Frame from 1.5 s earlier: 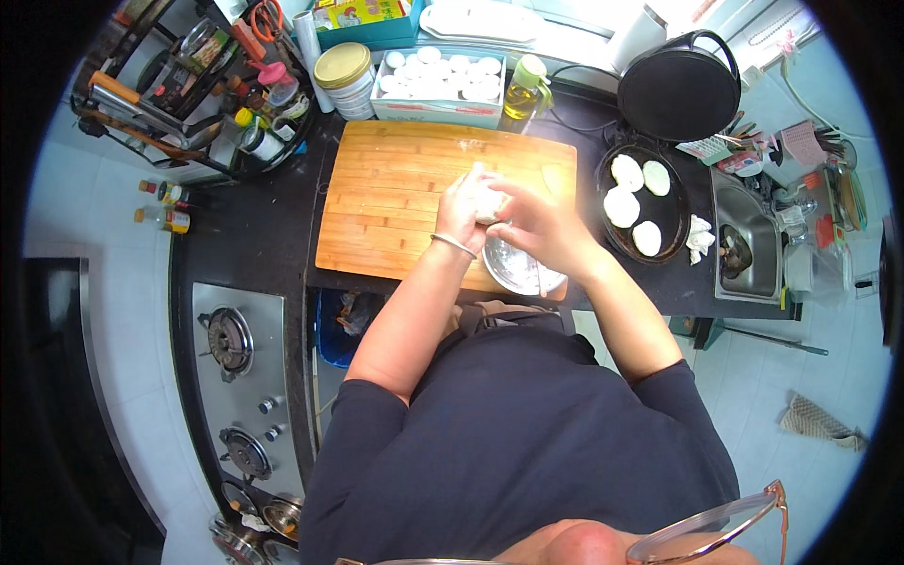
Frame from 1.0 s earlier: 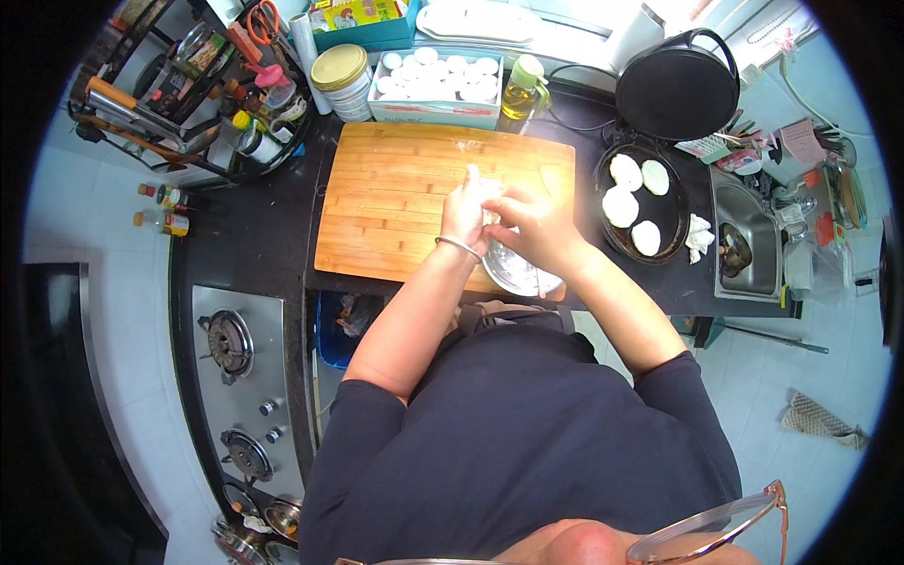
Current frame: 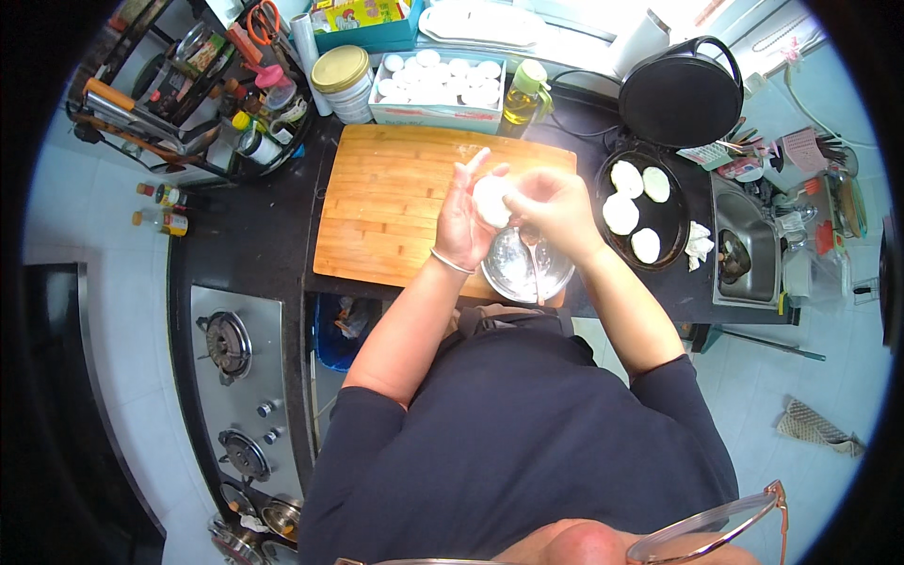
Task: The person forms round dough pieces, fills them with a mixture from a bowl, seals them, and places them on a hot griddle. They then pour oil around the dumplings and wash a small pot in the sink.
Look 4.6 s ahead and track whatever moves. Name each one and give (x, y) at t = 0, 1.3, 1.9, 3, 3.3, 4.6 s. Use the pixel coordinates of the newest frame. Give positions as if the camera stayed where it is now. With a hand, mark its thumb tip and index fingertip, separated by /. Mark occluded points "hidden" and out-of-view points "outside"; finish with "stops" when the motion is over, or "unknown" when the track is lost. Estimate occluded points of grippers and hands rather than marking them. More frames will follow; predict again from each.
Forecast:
round filled dough piece: (493, 199) (526, 223) (486, 236) (629, 242) (660, 244) (652, 222)
steel bowl with spoon: (527, 263) (527, 263) (529, 252) (488, 230) stops
left hand: (456, 166)/(497, 160) (504, 197)/(535, 204) (457, 209)/(495, 204) (588, 218)/(609, 214) (649, 225)/(648, 222) (641, 256)/(647, 223)
right hand: (506, 208)/(511, 193) (555, 231)/(549, 213) (560, 226)/(559, 206) (614, 285)/(619, 227) (667, 249)/(666, 225) (652, 255)/(657, 228)

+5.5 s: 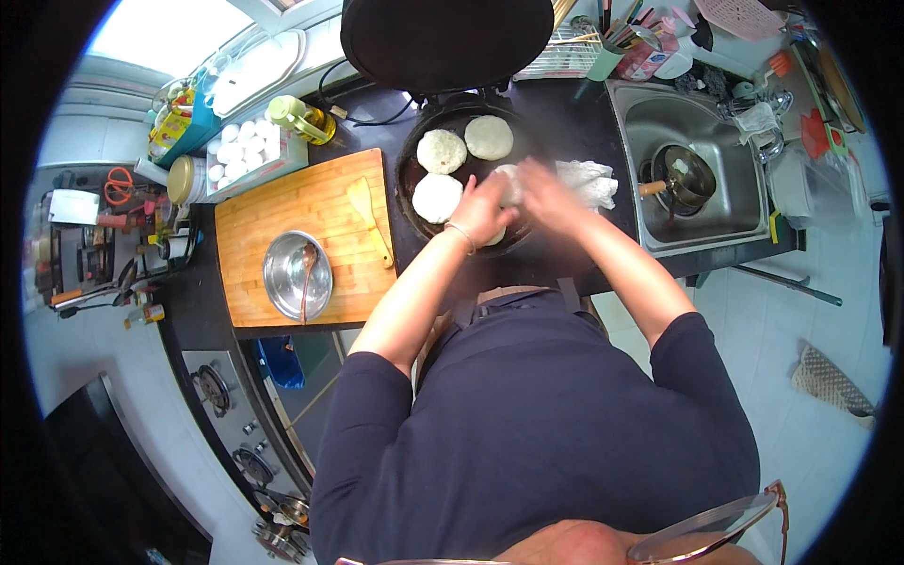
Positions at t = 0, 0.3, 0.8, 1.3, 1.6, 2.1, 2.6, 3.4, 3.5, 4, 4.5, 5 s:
left hand: (507, 211)/(502, 175) (489, 209)/(501, 185) (495, 203)/(499, 176) (499, 200)/(498, 174) (482, 206)/(497, 186) (483, 200)/(493, 180) (484, 206)/(493, 187) (480, 201)/(492, 183) (480, 202)/(491, 184) (478, 205)/(492, 183) (482, 208)/(496, 192) (483, 187)/(493, 172)
right hand: (529, 196)/(522, 170) (519, 224)/(509, 190) (520, 200)/(513, 173) (512, 199)/(506, 172) (520, 216)/(509, 190) (514, 215)/(508, 190) (515, 211)/(510, 183) (513, 203)/(499, 177) (514, 203)/(500, 177) (521, 224)/(504, 199) (524, 211)/(518, 187) (514, 193)/(502, 177)

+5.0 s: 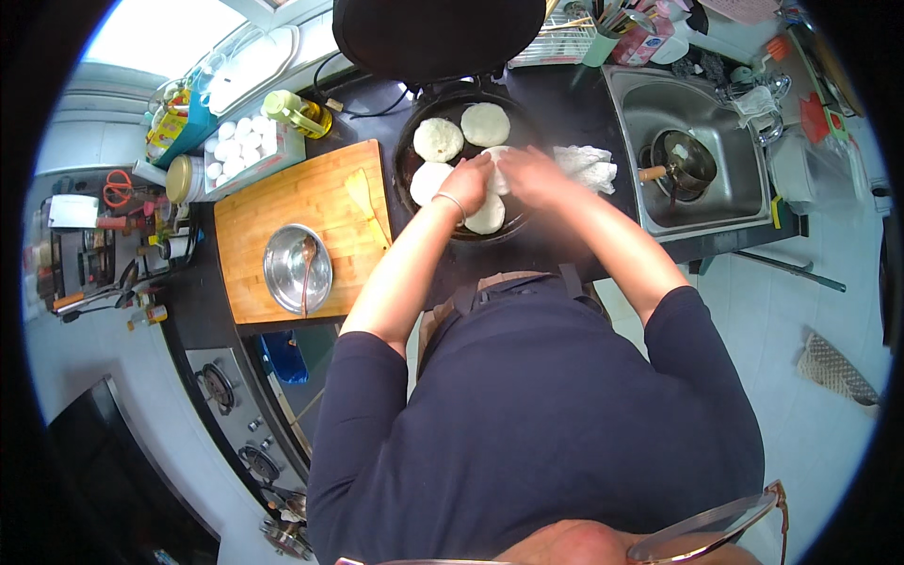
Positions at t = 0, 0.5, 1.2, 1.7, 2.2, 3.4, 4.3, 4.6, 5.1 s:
left hand: (482, 175)/(492, 160) (465, 236)/(475, 214) (471, 237)/(475, 214) (470, 233)/(476, 207) (475, 229)/(476, 208) (485, 243)/(483, 221) (475, 241)/(480, 220) (480, 241)/(481, 222) (479, 208)/(487, 187)
right hand: (513, 180)/(501, 165) (512, 225)/(500, 207) (497, 229)/(479, 204) (502, 206)/(489, 191) (506, 219)/(500, 203) (499, 235)/(485, 213) (510, 231)/(494, 213) (512, 230)/(501, 216) (516, 202)/(512, 176)

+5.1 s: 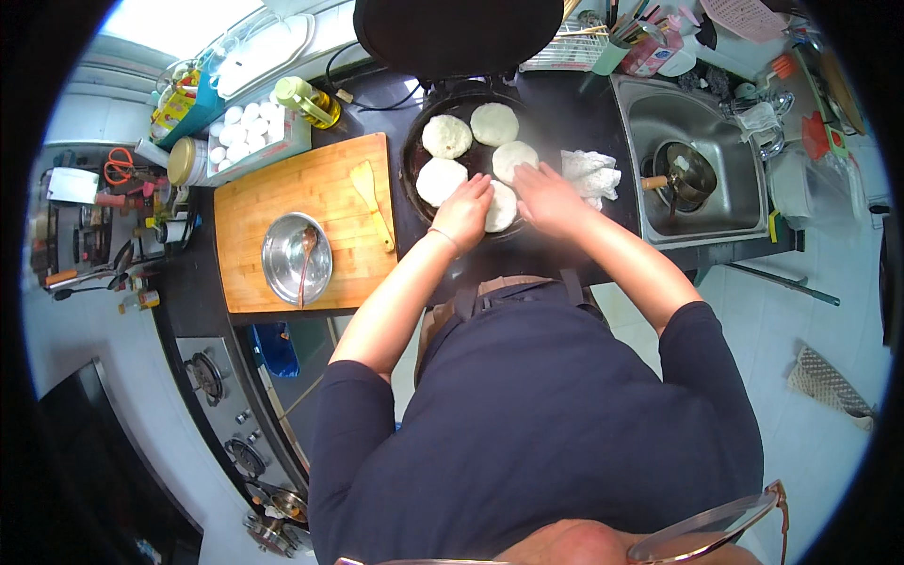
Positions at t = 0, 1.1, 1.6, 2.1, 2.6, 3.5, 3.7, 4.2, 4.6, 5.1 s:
left hand: (483, 207)/(492, 187) (500, 181)/(507, 164) (499, 197)/(508, 176) (502, 200)/(512, 180) (495, 172)/(499, 148) (472, 155)/(481, 135) (470, 155)/(479, 136) (470, 134)/(475, 117) (420, 132)/(427, 118) (428, 147)/(433, 128)
right hand: (521, 204)/(518, 177) (525, 183)/(520, 160) (532, 205)/(525, 178) (534, 203)/(527, 176) (527, 178)/(520, 151) (506, 154)/(493, 127) (506, 145)/(495, 124) (516, 140)/(507, 127) (497, 144)/(487, 126) (497, 150)/(488, 132)

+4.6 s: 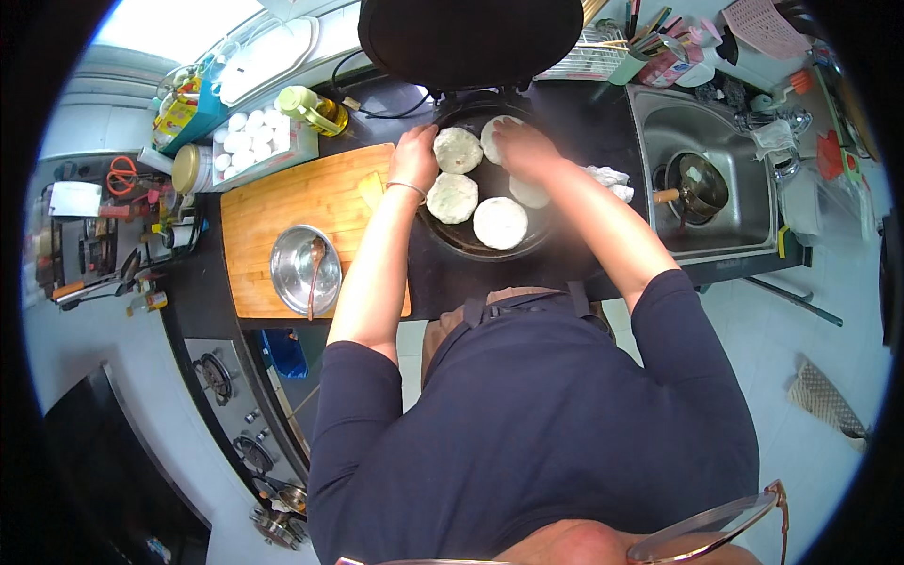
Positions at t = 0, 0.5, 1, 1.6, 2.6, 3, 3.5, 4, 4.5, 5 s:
oil bottle with green lid: (314, 112) (314, 112) (314, 112) (314, 112) (313, 121) (576, 222) (575, 242) (571, 231) (600, 218) (606, 220)
left hand: (429, 143)/(436, 128) (438, 158)/(442, 139) (415, 199)/(416, 183) (408, 286)/(398, 265) (356, 340)/(342, 321) (367, 317)/(353, 296) (389, 317)/(377, 294) stops
right hand: (508, 154)/(497, 135) (508, 162)/(498, 143) (523, 182)/(513, 162) (387, 157)/(385, 147) (331, 78)/(336, 98) (600, 192)/(609, 221) (583, 234)/(596, 247) (578, 220)/(588, 237) (609, 202)/(611, 220) (609, 200)/(615, 210)

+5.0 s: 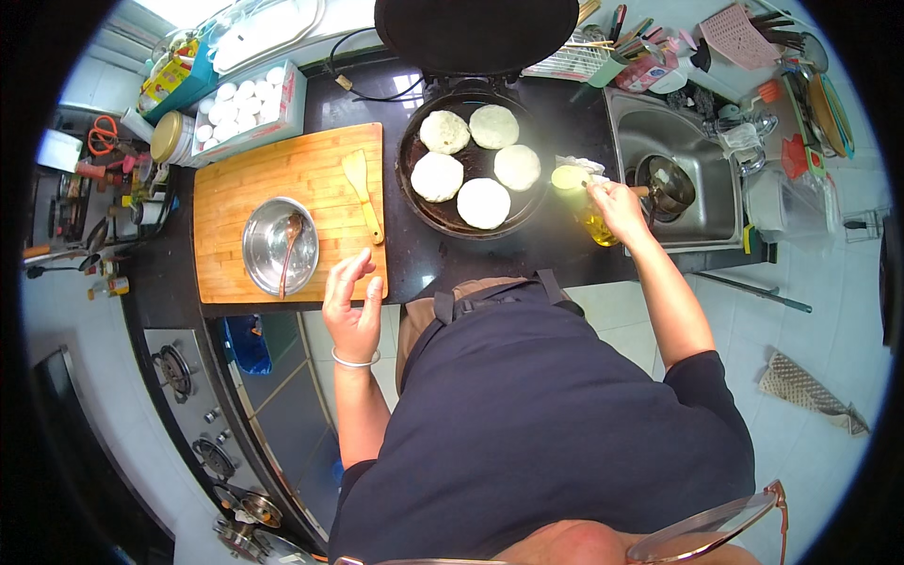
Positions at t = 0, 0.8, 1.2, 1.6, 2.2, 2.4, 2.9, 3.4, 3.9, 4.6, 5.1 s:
oil bottle with green lid: (586, 205) (564, 147) (566, 144) (567, 139) (565, 163) (567, 192) (575, 205) (355, 107) (315, 93) (303, 93) (303, 93)
black electric griddle lid: (476, 30) (476, 30) (476, 30) (476, 30) (476, 30) (476, 30) (476, 30) (476, 30) (476, 30) (491, 9) (474, 74)
left hand: (377, 278)/(367, 251) (370, 279)/(360, 253) (376, 280)/(366, 254) (374, 285)/(362, 260) (345, 297)/(331, 274) (344, 290)/(332, 267) (336, 291)/(322, 268) (289, 334)/(268, 316) (282, 370)/(262, 357) (287, 300)/(266, 279) (292, 331)/(269, 313)
right hand: (590, 186)/(593, 199) (565, 123)/(574, 139) (571, 109)/(580, 137) (567, 110)/(580, 130) (563, 136)/(581, 153) (570, 171)/(583, 187) (577, 187)/(595, 202) (389, 67)/(393, 96) (332, 63)/(333, 84) outside (547, 53)/(550, 36)

